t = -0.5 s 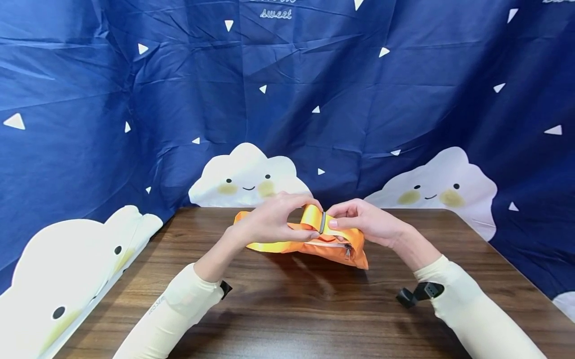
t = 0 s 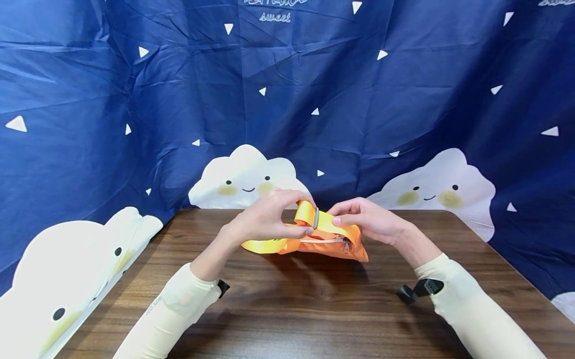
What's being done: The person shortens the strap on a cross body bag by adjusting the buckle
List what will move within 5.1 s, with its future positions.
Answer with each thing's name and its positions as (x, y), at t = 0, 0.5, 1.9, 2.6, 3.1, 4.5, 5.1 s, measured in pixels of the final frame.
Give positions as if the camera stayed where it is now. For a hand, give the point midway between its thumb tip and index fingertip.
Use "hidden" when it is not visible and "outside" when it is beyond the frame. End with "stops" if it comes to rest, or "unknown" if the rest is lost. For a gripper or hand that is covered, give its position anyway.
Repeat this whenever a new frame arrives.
orange cross body bag with strap: (314, 238) (311, 242) (313, 241) (307, 240) (305, 238) (299, 234) (299, 233)
right hand: (335, 223) (331, 225) (352, 198) (328, 221) (331, 221) (326, 218) (326, 220)

